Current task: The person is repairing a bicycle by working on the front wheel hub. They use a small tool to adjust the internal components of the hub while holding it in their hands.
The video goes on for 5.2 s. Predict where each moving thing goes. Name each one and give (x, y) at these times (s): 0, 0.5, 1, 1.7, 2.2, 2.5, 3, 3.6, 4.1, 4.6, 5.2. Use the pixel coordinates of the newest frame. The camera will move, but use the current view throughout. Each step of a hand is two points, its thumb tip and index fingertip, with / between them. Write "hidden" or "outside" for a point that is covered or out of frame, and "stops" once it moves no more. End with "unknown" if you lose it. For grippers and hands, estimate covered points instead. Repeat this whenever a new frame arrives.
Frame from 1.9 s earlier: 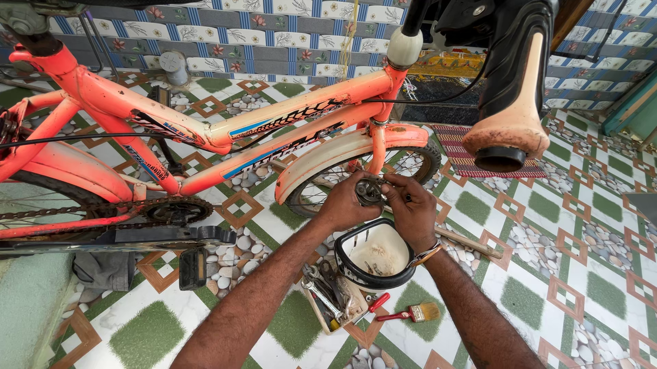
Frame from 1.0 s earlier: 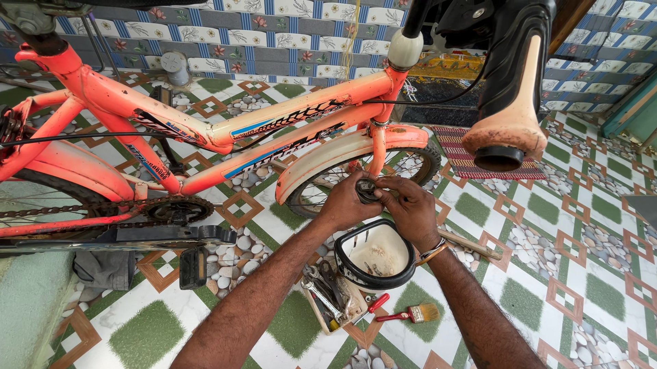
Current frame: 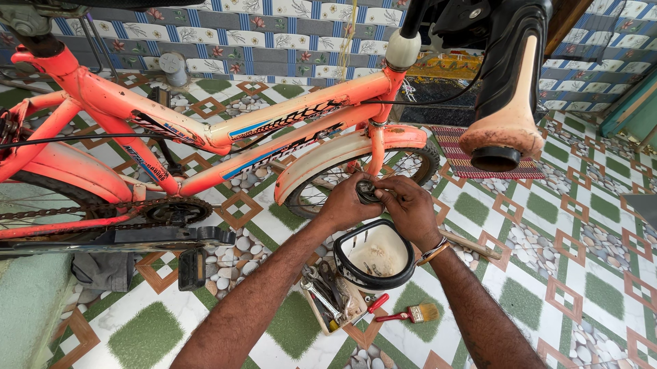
round dark metal hub mechanism: (368, 192) (369, 195) (369, 195) (367, 193) (369, 194) (369, 194) (366, 188) (358, 181) stops
left hand: (380, 209)/(373, 184) (379, 215)/(373, 185) (382, 215)/(374, 187) (380, 215)/(373, 185) (380, 214)/(373, 183) (381, 213)/(373, 184) (376, 207)/(373, 184) (369, 201)/(368, 175) (369, 198)/(365, 171) stops

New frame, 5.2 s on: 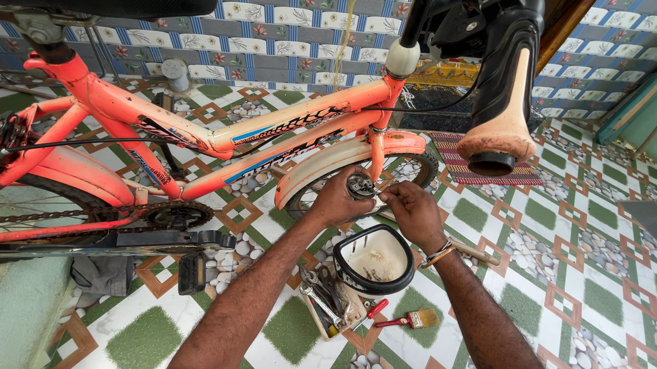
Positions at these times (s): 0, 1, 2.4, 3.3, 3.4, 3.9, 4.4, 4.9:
round dark metal hub mechanism: (360, 187) (361, 188) (360, 183) (358, 180) (359, 180) (363, 182) (369, 185) (375, 189)
left hand: (371, 203)/(367, 175) (372, 205)/(366, 178) (376, 187)/(372, 176) (376, 186)/(362, 171) (377, 186)/(362, 170) (385, 194)/(364, 168) (388, 202)/(372, 171) (390, 204)/(380, 177)
right hand: (382, 196)/(387, 196) (383, 196)/(385, 194) (383, 193)/(385, 198) (382, 198)/(384, 191) (382, 199)/(385, 192) (392, 188)/(387, 179) (393, 196)/(385, 175) (392, 204)/(389, 184)

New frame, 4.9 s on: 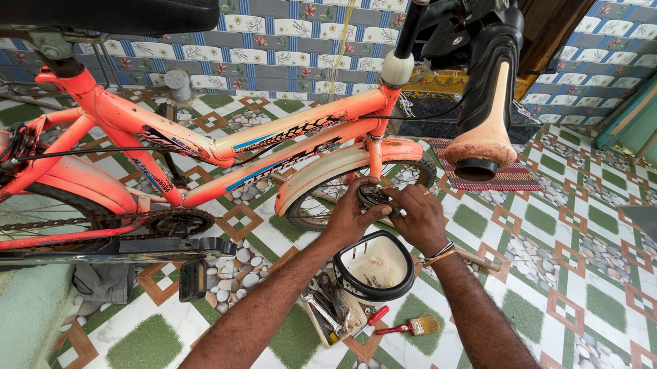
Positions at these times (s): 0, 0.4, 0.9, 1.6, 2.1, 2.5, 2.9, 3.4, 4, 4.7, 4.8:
round dark metal hub mechanism: (373, 195) (375, 199) (373, 198) (365, 196) (374, 184) (376, 187) (382, 185) stops
left hand: (387, 209)/(378, 182) (389, 213)/(380, 186) (391, 214)/(374, 180) (375, 207)/(360, 175) (375, 195)/(363, 176) (384, 200)/(366, 182) (386, 203)/(379, 170) (391, 204)/(375, 179) stops
right hand: (389, 209)/(386, 190) (394, 210)/(389, 195) (390, 203)/(383, 188) (368, 216)/(380, 204) (390, 194)/(389, 181) (386, 201)/(386, 183) (396, 195)/(391, 182) (398, 194)/(386, 183) (401, 192)/(387, 183) (398, 195)/(390, 176) (398, 195)/(391, 176)

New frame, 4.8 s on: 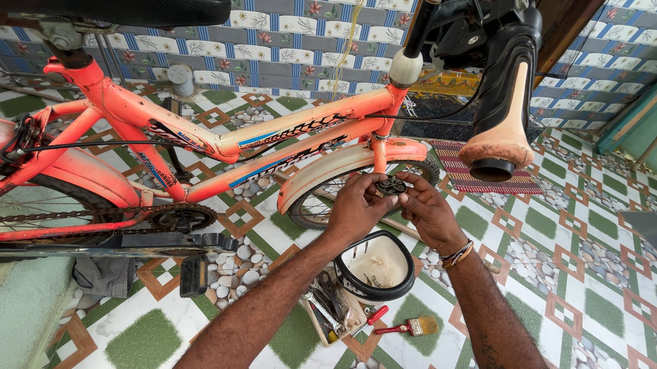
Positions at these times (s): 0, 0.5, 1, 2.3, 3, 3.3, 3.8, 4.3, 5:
round dark metal hub mechanism: (390, 187) (392, 187) (391, 186) (388, 188) (384, 186) (375, 187) (380, 197) stops
left hand: (394, 202)/(384, 180) (393, 204)/(389, 175) (390, 204)/(386, 175) (379, 186)/(374, 172) (386, 198)/(365, 161) (371, 195)/(357, 161) (377, 206)/(375, 171) (378, 203)/(379, 177) (371, 192)/(382, 183)
right hand: (403, 195)/(396, 176) (403, 199)/(401, 179) (402, 198)/(401, 175) (397, 203)/(395, 173) (394, 198)/(395, 181) (390, 199)/(388, 186) (390, 207)/(389, 197) (394, 205)/(389, 199) (400, 204)/(394, 191)

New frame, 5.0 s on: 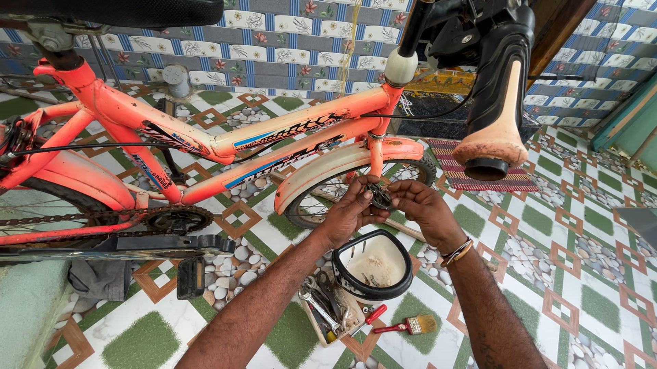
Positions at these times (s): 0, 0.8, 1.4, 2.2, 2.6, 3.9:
left hand: (367, 191)/(377, 182) (364, 189)/(374, 183) (364, 191)/(373, 183) (360, 187)/(373, 192) (352, 183)/(369, 191) (356, 183)/(371, 191)
right hand: (395, 202)/(390, 189) (385, 212)/(389, 191) (389, 206)/(385, 193) (386, 211)/(383, 198) (379, 212)/(376, 192) (381, 209)/(376, 186)

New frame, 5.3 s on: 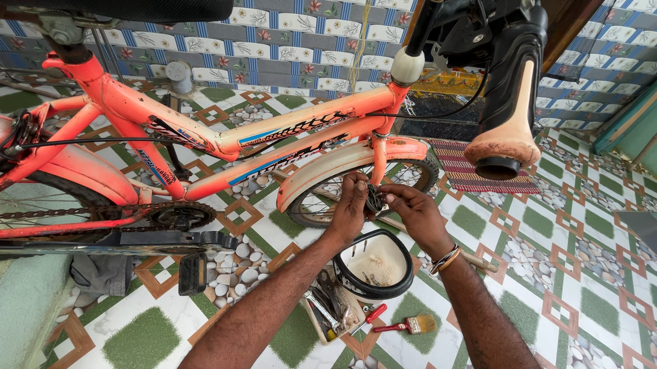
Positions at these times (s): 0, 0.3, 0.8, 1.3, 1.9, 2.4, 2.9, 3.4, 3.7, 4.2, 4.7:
round dark metal hub mechanism: (375, 200) (375, 201) (377, 202) (375, 201) (375, 208) (375, 213) (372, 217) (382, 208) (384, 200) stops
left hand: (359, 183)/(368, 182) (363, 185)/(370, 183) (363, 180)/(371, 185) (358, 177)/(376, 191) (363, 181)/(384, 204) (365, 189)/(385, 210) (367, 191)/(383, 217) (376, 189)/(389, 202) (370, 187)/(389, 196) (363, 183)/(386, 203) (365, 183)/(384, 210)
right hand: (388, 198)/(381, 190) (383, 203)/(382, 192) (389, 202)/(389, 188) (392, 199)/(386, 185) (391, 205)/(385, 195) (389, 211)/(381, 204) (388, 218)/(382, 208) (388, 210)/(389, 199) (392, 205)/(390, 193) (394, 198)/(390, 184) (391, 204)/(388, 191)

